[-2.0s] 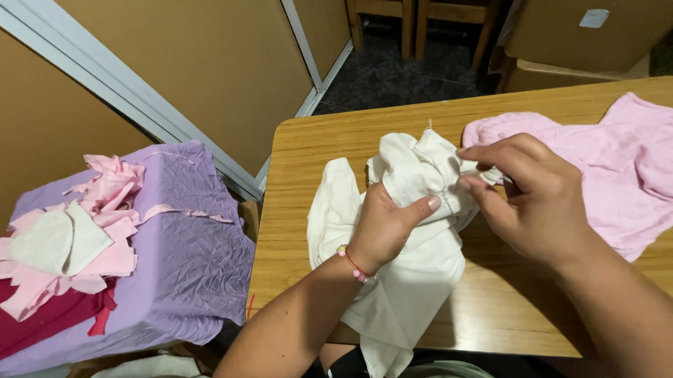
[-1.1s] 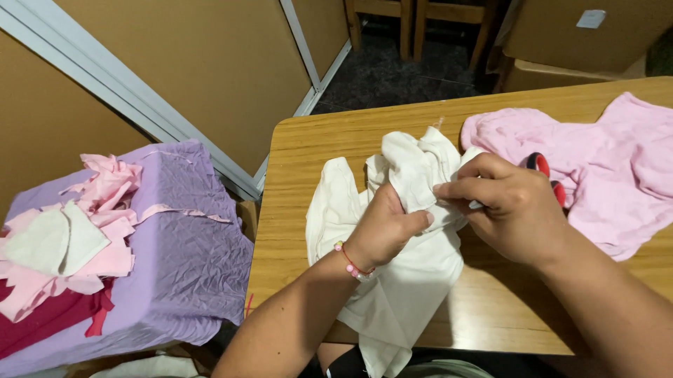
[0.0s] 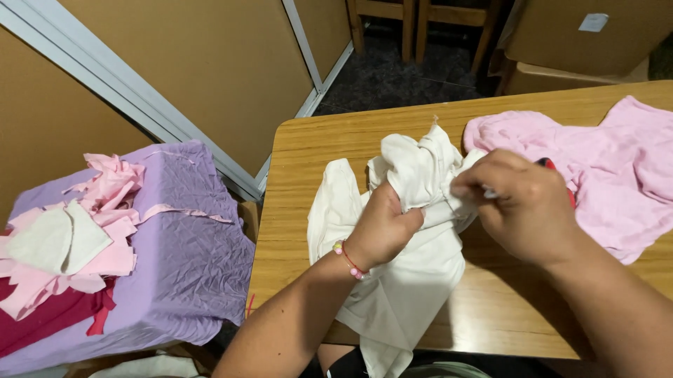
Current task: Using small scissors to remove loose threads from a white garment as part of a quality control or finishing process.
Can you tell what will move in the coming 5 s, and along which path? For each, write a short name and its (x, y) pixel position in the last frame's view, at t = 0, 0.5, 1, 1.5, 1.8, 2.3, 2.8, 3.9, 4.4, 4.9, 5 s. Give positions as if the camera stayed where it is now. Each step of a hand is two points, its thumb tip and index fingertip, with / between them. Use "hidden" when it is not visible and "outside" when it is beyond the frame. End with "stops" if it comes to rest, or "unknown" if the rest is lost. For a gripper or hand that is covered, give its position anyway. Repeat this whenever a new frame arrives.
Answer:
scissors with red and black handles: (538, 176) (534, 173) (529, 169) (526, 173) (520, 179) (518, 183) (518, 183) (527, 186) (610, 195) (559, 208) (560, 210)
left hand: (431, 207)/(443, 176) (420, 207)/(438, 183) (430, 215)/(448, 184) (448, 211)/(441, 189) (436, 205)/(437, 201) (416, 192)/(435, 193) (415, 191)/(434, 193) (417, 191)/(429, 194) (410, 189)/(430, 188) (420, 185)/(423, 187) (422, 187)/(425, 187)
right hand: (479, 190)/(461, 182) (534, 158)/(521, 142) (473, 193)/(450, 186) (472, 186)/(461, 193) (478, 179)/(473, 184) (477, 172)/(474, 176) (477, 173)/(472, 175) (483, 170)/(484, 171) (532, 176)/(533, 96) (477, 216)/(443, 192) (460, 213)/(450, 199)

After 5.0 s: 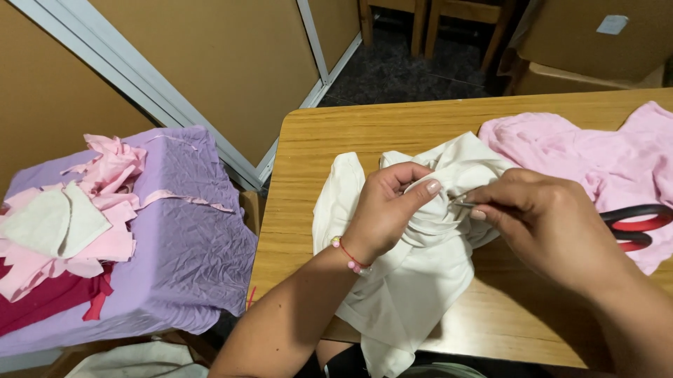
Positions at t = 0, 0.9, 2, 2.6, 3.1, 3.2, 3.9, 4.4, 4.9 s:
scissors with red and black handles: (584, 216) (544, 216) (514, 183) (526, 177) (522, 180) (524, 182) (536, 196) (546, 207) (542, 208)
left hand: (438, 185)/(440, 185) (443, 189)/(443, 187) (441, 190)/(452, 189) (439, 188)/(449, 191) (450, 194)/(450, 195) (447, 192)/(447, 196) (432, 179)/(432, 184) stops
right hand: (476, 213)/(466, 198) (464, 208)/(472, 208) (479, 183)/(479, 183) (495, 173)/(495, 177) (493, 173)/(495, 159) (500, 175)/(513, 123) (493, 200)/(469, 169) (469, 197)/(467, 199) (465, 201)/(467, 203)

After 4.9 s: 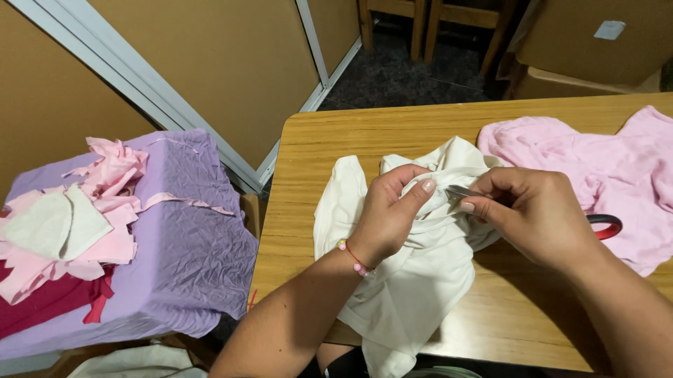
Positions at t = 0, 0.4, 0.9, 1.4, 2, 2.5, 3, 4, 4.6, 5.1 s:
white garment: (410, 254) (410, 254) (411, 254) (410, 255) (414, 256) (413, 255) (422, 262) (414, 249) stops
scissors with red and black handles: (542, 211) (536, 210) (532, 210) (537, 178) (525, 183) (539, 170) (565, 191) (589, 223) (534, 180) (533, 177)
left hand: (432, 180)/(438, 188) (433, 182)/(440, 190) (434, 183)/(441, 190) (437, 185)/(443, 192) (424, 193)/(436, 197) (398, 190)/(428, 186) (441, 211)/(439, 214) (456, 162)/(455, 152) (444, 184)/(462, 134) (441, 172)/(439, 189)
right hand: (465, 204)/(467, 206) (460, 204)/(462, 206) (461, 201)/(462, 207) (502, 171)/(500, 162) (478, 183)/(486, 178) (503, 174)/(503, 160) (519, 190)/(491, 178) (501, 208)/(495, 190) (506, 188)/(497, 174) (526, 193)/(492, 192)

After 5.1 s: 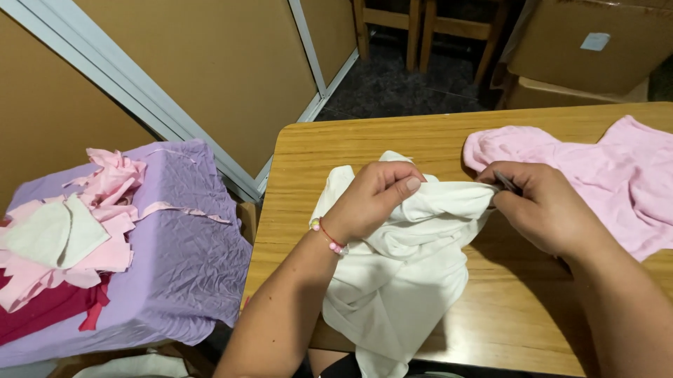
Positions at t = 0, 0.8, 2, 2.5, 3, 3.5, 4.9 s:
white garment: (400, 255) (399, 252) (423, 275) (423, 283) (398, 270) (403, 281) (396, 273)
scissors with red and black handles: (511, 186) (517, 182) (622, 208) (484, 210) (513, 202) (497, 206) (569, 214)
left hand: (421, 182)/(421, 198) (394, 182)/(411, 157) (447, 232)/(420, 241) (419, 243)/(442, 243) (432, 203)/(432, 209) (449, 220)/(448, 197) (427, 202)/(426, 200)
right hand: (505, 201)/(474, 200) (509, 194)/(487, 190) (536, 173)/(525, 140) (470, 223)/(445, 215) (476, 205)/(474, 209) (466, 213)/(460, 212) (466, 194)/(477, 125)

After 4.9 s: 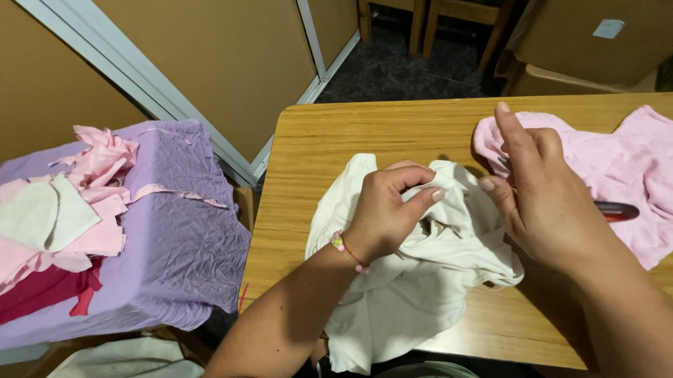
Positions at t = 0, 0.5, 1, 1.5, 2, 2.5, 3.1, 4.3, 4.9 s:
scissors with red and black handles: (594, 208) (538, 188) (544, 188) (584, 213) (565, 208) (549, 213) (580, 222) (551, 211) (550, 213)
left hand: (440, 191)/(440, 189) (440, 193)/(439, 188) (445, 201)/(442, 199) (435, 192)/(441, 189) (421, 187)/(437, 177) (439, 190)/(432, 184) (437, 191)/(437, 185) (433, 188)/(433, 193) (436, 190)/(422, 210)
right hand: (482, 184)/(499, 111) (468, 194)/(458, 184) (456, 194)/(462, 201) (481, 189)/(490, 121) (473, 192)/(476, 185) (466, 198)/(476, 196) (474, 197)/(466, 174) (464, 202)/(473, 203) (456, 209)/(470, 205)

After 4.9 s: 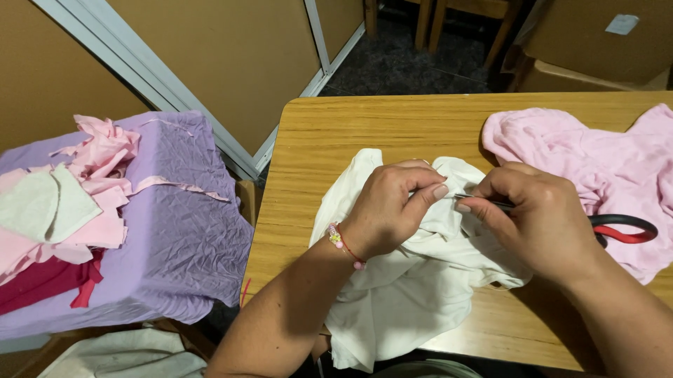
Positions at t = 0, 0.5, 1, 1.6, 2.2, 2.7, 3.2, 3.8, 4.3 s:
scissors with red and black handles: (563, 213) (562, 214) (566, 209) (566, 213) (569, 216) (565, 212) (547, 206) (553, 208) (544, 204)
left hand: (446, 187)/(430, 207) (447, 188)/(434, 207) (452, 195)/(446, 192) (450, 196)/(446, 194) (452, 197)/(449, 196) (453, 194)/(447, 197) (455, 193)/(457, 197) (456, 191)/(452, 193) (455, 193)/(458, 194)

